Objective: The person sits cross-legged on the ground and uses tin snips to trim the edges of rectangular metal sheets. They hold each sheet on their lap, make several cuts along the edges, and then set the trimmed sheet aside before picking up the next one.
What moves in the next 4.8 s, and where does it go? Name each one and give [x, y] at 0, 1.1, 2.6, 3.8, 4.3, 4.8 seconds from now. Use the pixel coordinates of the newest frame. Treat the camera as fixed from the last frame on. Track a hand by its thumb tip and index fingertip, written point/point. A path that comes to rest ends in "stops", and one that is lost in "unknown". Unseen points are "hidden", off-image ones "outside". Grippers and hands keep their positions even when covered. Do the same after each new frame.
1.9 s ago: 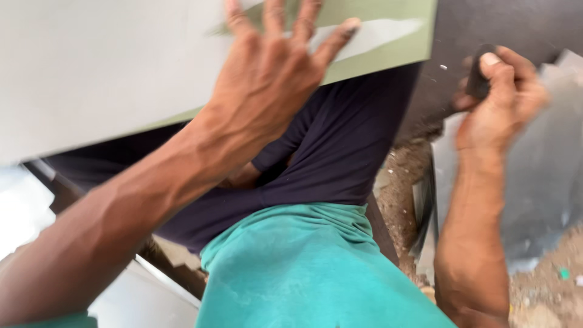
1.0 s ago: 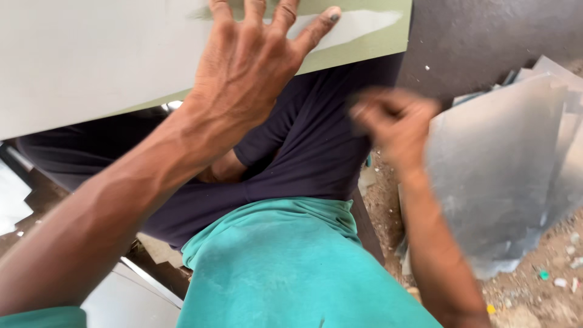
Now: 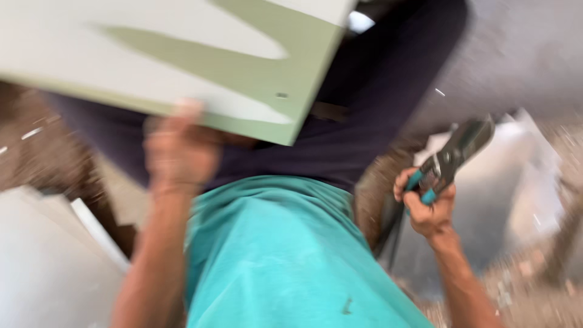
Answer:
large white and green metal sheet: [191, 55] [225, 65] [236, 24] outside outside outside
tin snips with teal handles: [448, 162] [378, 102] [337, 116] [382, 90] [379, 83] [381, 84]
left hand: [196, 102]/[202, 85] [244, 102]/[254, 98] [321, 64]/[322, 63] [303, 61]/[308, 52] [407, 29]/[401, 23] [411, 31]/[406, 24]
right hand: [409, 193]/[401, 180] [412, 133]/[415, 135] [314, 160]/[305, 144] [357, 129]/[360, 137] [336, 137]/[327, 117] [343, 131]/[337, 120]

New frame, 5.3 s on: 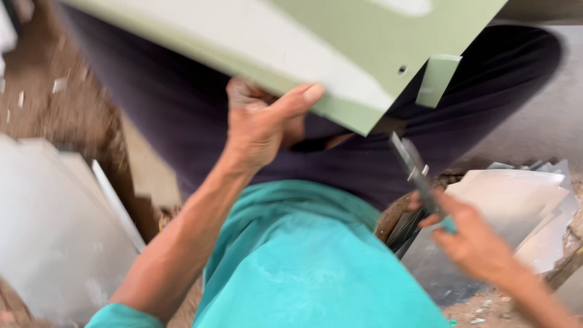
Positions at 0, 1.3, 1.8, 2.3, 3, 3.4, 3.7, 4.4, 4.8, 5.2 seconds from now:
large white and green metal sheet: [310, 46] [290, 46] [304, 26] [269, 2] outside outside outside outside outside outside
tin snips with teal handles: [421, 182] [367, 118] [389, 179] [442, 165] [412, 103] [406, 100] [411, 98] [409, 103] [381, 81] [411, 100]
left hand: [322, 98]/[319, 93] [275, 122]/[283, 90] [385, 80]/[396, 48] [337, 64]/[342, 53] [432, 13]/[444, 8] [426, 9]/[443, 1] [407, 5]/[412, 4] [383, 5]/outside [405, 4]/outside outside
right hand: [436, 232]/[412, 189] [402, 158]/[399, 154] [387, 223]/[385, 221] [422, 220]/[408, 207] [370, 177]/[363, 150] [371, 165]/[364, 142] [373, 159]/[364, 148] [401, 163]/[392, 157] [333, 153]/[327, 126] [408, 169]/[396, 148]

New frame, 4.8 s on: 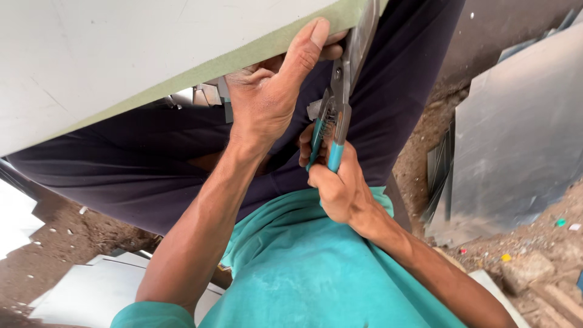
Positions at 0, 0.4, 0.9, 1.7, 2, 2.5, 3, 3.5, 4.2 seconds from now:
large white and green metal sheet: [155, 50] [153, 44] [159, 43] [144, 41] [178, 50] [159, 54] [157, 92] [184, 80] [109, 117]
tin snips with teal handles: [340, 91] [379, 92] [392, 78] [388, 102] [414, 152] [404, 148] [395, 165] [340, 110] [305, 122]
left hand: [319, 39]/[321, 24] [304, 38]/[317, 25] [314, 38]/[314, 21] [367, 19]/[359, 19] [400, 56]/[398, 39] [409, 79]/[413, 68] [147, 161]/[152, 153] [229, 104]/[233, 82] [277, 69]/[272, 54]
right hand: [320, 175]/[307, 150] [399, 161]/[383, 141] [397, 140]/[388, 133] [399, 175]/[405, 156] [401, 204]/[391, 196] [402, 196]/[386, 188] [389, 212]/[374, 205] [386, 172]/[357, 148] [280, 205]/[265, 172]

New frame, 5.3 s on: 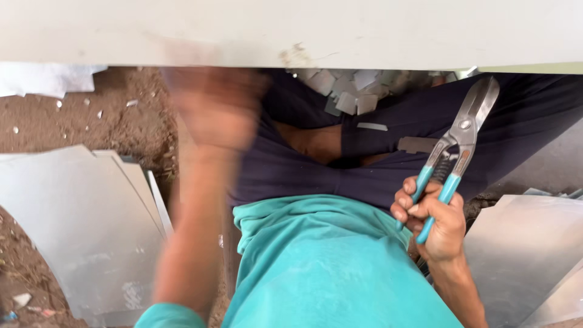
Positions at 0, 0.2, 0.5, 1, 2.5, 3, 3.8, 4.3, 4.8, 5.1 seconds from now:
large white and green metal sheet: [291, 33] [308, 29] [239, 54] [255, 60] [192, 58] [209, 50] [273, 79] [294, 40] [289, 41] [298, 39]
tin snips with teal handles: [455, 148] [446, 155] [389, 156] [399, 113] [398, 120] [379, 194] stops
small dark notched metal marking gauge: [416, 145] [416, 145] [416, 145] [416, 145] [416, 145] [416, 145] [416, 145] [425, 108] [436, 59] [443, 57]
left hand: [191, 61]/[209, 34] [56, 65]/[74, 61] [283, 71]/[285, 63] [300, 74]/[306, 62] [354, 31]/[355, 45] [347, 91]/[351, 84] [183, 191]/[184, 197] [357, 100]/[359, 120] [373, 92]/[375, 113] [374, 89]/[375, 106]
right hand: [419, 208]/[406, 194] [412, 211]/[400, 200] [382, 202]/[373, 194] [418, 166]/[398, 147] [394, 158]/[401, 158] [384, 203]/[400, 198] [369, 134]/[368, 142] [408, 149]/[410, 135] [445, 78]/[453, 72] [461, 95]/[446, 96]

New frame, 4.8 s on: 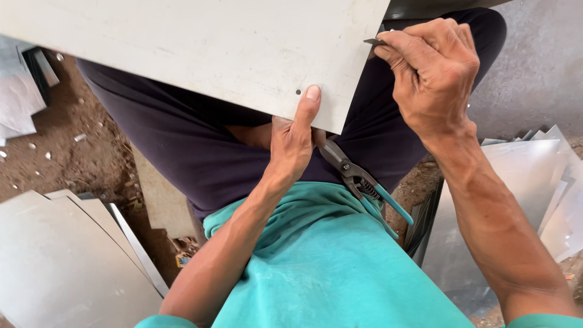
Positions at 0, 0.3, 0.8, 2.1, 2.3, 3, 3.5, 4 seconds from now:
large white and green metal sheet: [228, 50] [236, 46] [242, 47] [236, 33] [228, 32] [244, 38] [295, 27] [313, 30]
tin snips with teal handles: [360, 180] [360, 180] [360, 180] [360, 180] [360, 180] [360, 180] [398, 192] [400, 132]
small dark notched metal marking gauge: [375, 42] [381, 38] [391, 32] [401, 132] [405, 76] [403, 106] [402, 123] [402, 123]
left hand: [313, 90]/[324, 109] [313, 88]/[322, 102] [317, 88]/[323, 108] [290, 66]/[296, 82] [310, 65]/[317, 81] [326, 61]/[319, 66] [373, 56]/[368, 52] [401, 60]/[406, 60]
right hand: [383, 62]/[389, 55] [378, 90]/[369, 90] [388, 47]/[388, 36] [407, 144]/[413, 133] [419, 89]/[425, 84] [401, 171]/[390, 154] [412, 213]/[406, 200] [390, 191]/[372, 160]

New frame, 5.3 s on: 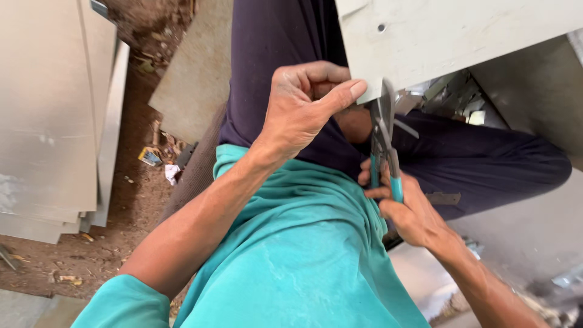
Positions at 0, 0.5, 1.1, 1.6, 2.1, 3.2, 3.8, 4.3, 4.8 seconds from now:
large white and green metal sheet: [446, 36] [428, 27] [385, 8] [405, 1] outside outside outside outside outside
tin snips with teal handles: [384, 146] [380, 135] [374, 115] [380, 123] [428, 156] [366, 54] [429, 150] [407, 132] [407, 131]
narrow white metal strip: hidden hidden [344, 91] [318, 89] [261, 50] [338, 91] hidden hidden hidden
left hand: [355, 89]/[357, 86] [352, 80]/[350, 86] [345, 101]/[345, 106] [333, 94]/[325, 82] [298, 17]/[293, 1] outside [412, 56]/[406, 48] [460, 77]/[453, 68] [467, 83]/[461, 76]
right hand: [387, 207]/[366, 166] [382, 179]/[375, 173] [396, 169]/[387, 163] [395, 168]/[394, 171] [422, 196]/[422, 196] [392, 106]/[386, 94] [408, 202]/[394, 174] [381, 173]/[382, 133] [380, 153]/[376, 141]

